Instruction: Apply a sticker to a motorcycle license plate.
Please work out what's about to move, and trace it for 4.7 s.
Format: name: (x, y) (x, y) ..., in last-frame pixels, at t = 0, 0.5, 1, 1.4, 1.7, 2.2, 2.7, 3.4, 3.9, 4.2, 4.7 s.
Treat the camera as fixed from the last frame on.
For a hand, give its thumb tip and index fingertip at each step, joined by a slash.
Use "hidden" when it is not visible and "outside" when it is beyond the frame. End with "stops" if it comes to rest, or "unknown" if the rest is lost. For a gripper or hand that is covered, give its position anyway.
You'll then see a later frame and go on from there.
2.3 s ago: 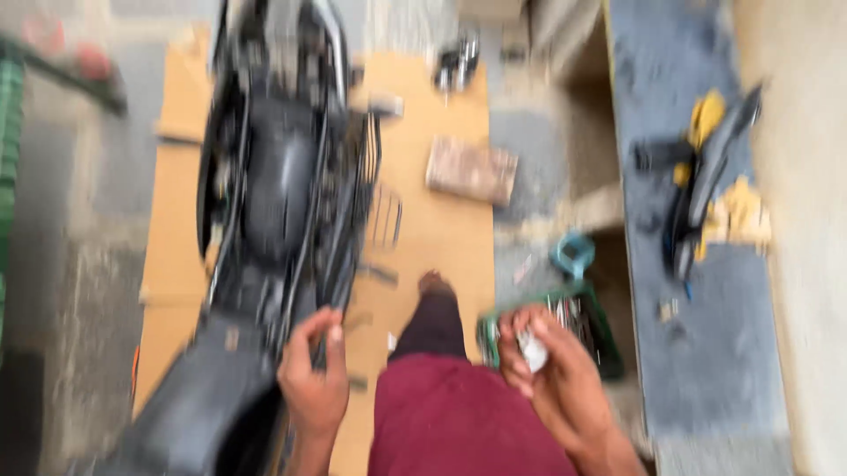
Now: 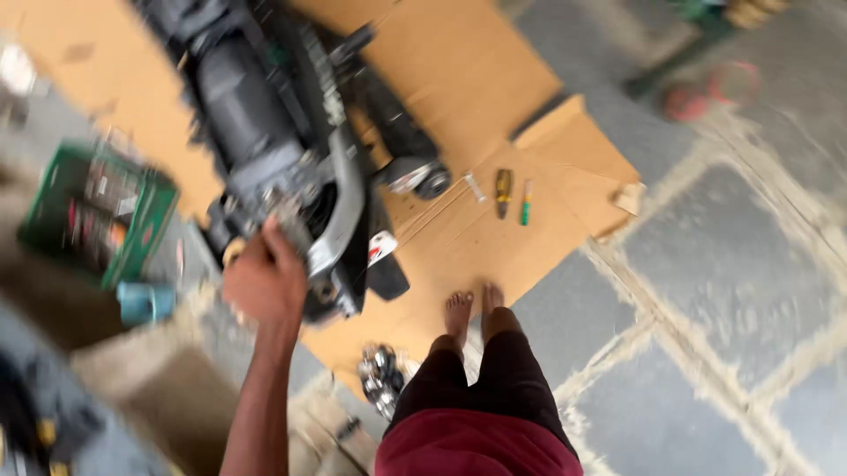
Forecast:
left hand: (268, 217)/(277, 241) (294, 239)/(292, 252) (314, 297)/(315, 298) (318, 325)/(319, 321) (314, 319)/(315, 316) (380, 270)/(373, 264) (377, 269)/(365, 265) (376, 265)/(363, 265) (376, 263)/(363, 264) (375, 265)/(364, 265) (368, 268)/(362, 264)

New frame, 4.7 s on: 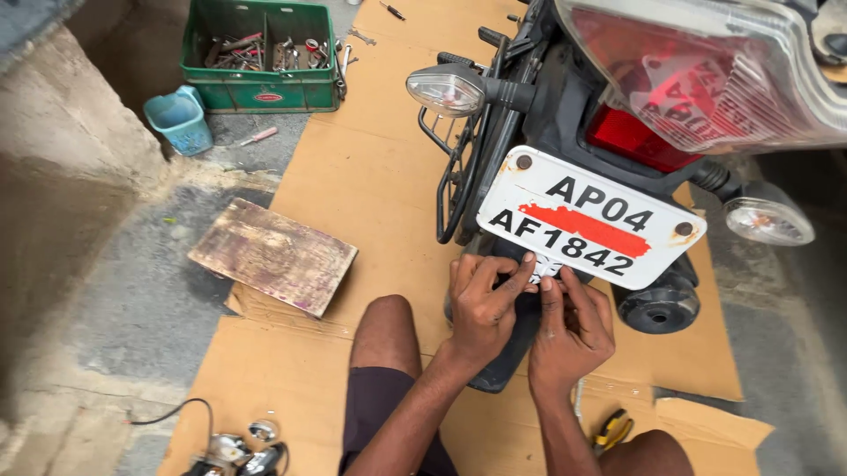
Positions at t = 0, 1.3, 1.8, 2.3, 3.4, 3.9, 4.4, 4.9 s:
left hand: (516, 280)/(537, 255) (539, 285)/(537, 265) (536, 286)/(538, 263) (530, 298)/(531, 266) (527, 287)/(536, 262) (534, 289)/(537, 263) (524, 289)/(538, 260) (523, 295)/(537, 263)
right hand: (549, 284)/(566, 269) (551, 286)/(564, 278) (549, 290)/(562, 280) (541, 297)/(557, 287) (538, 297)/(554, 281) (543, 294)/(556, 279) (541, 298)/(559, 279) (523, 303)/(559, 281)

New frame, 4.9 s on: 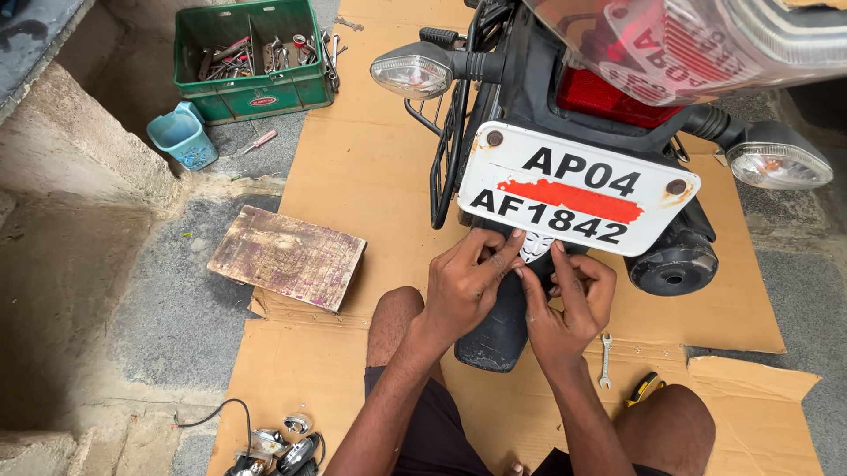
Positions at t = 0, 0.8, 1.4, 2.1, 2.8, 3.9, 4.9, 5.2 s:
left hand: (517, 263)/(525, 229) (525, 254)/(523, 228) (500, 225)/(508, 236) (499, 231)/(512, 232) (522, 245)/(518, 236) (530, 246)/(525, 227) (536, 250)/(525, 238) (538, 254)/(524, 234)
right hand: (521, 271)/(553, 245) (528, 266)/(558, 245) (530, 258)/(547, 245) (526, 257)/(549, 245) (527, 256)/(553, 241) (531, 256)/(557, 239) (534, 261)/(565, 242) (532, 264)/(561, 245)

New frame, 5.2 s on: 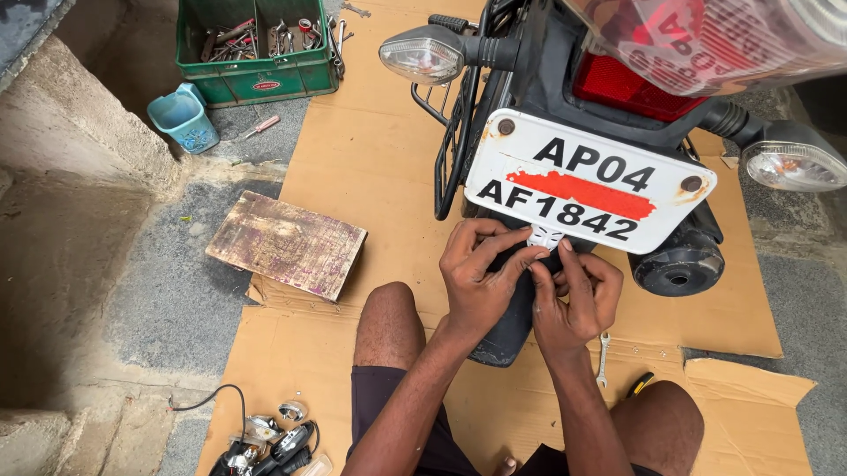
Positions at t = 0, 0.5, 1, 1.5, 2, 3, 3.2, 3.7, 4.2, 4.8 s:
small white mask-face sticker: (544, 239) (542, 241) (543, 238) (534, 243) (522, 294) (525, 336) (524, 328) (529, 323) (538, 324) (529, 332)
left hand: (539, 252)/(525, 231) (534, 255)/(520, 233) (540, 253)/(525, 231) (534, 258)/(520, 229) (528, 293)/(518, 285) (519, 324)/(523, 320) (513, 317)/(519, 312) (516, 313)/(522, 304) (532, 334)/(526, 306) (522, 332)/(526, 324)
right hand: (532, 262)/(562, 243) (534, 262)/(559, 248) (540, 259)/(561, 243) (537, 268)/(552, 251) (527, 309)/(533, 281) (550, 318)/(536, 321) (551, 325)/(533, 320) (534, 343)/(532, 315) (535, 342)/(544, 312) (539, 345)/(542, 329)

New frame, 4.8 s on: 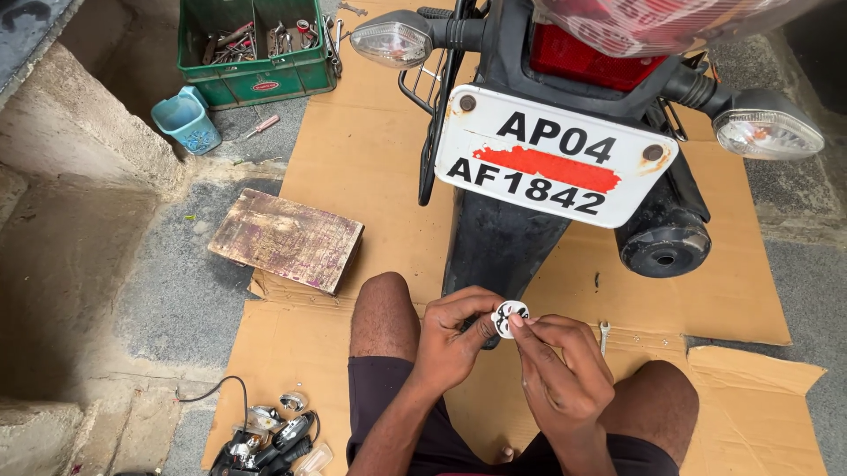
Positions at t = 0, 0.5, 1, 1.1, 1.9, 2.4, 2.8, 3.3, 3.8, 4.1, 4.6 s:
left hand: (505, 319)/(509, 310) (494, 302)/(501, 299) (492, 303)/(506, 296) (490, 302)/(505, 295) (500, 306)/(503, 295) (496, 319)/(508, 290) (498, 314)/(502, 287) (501, 318)/(506, 295) (503, 315)/(507, 294) (505, 320)/(509, 297) (499, 316)/(502, 296)
right hand: (519, 330)/(518, 313) (530, 324)/(530, 310) (536, 317)/(517, 308) (532, 314)/(514, 303) (531, 316)/(517, 305) (539, 309)/(526, 292) (527, 313)/(520, 296) (519, 322)/(517, 294) (529, 326)/(524, 296) (520, 320)/(516, 294) (529, 315)/(515, 292)

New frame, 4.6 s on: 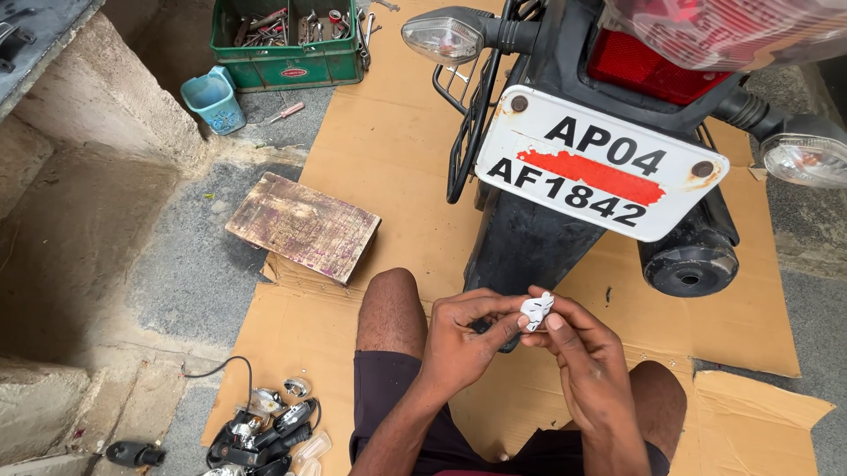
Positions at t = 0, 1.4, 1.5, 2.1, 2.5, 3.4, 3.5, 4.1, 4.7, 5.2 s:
small white mask-face sticker: (536, 312) (544, 264) (542, 252) (550, 224) stops
left hand: (524, 318)/(528, 298) (522, 267)/(532, 246) (521, 259)/(532, 235) (535, 247)/(536, 209) (538, 243)/(544, 208) (534, 247)/(531, 211) (534, 246)/(529, 211) (537, 243)/(540, 209) stops
right hand: (552, 320)/(539, 296) (545, 280)/(565, 266) (545, 269)/(563, 260) (553, 241)/(565, 236) (554, 239)/(573, 224) (552, 244)/(573, 230) (552, 245)/(573, 231) (552, 241)/(572, 220) (552, 243)/(572, 224) (553, 244)/(566, 229)

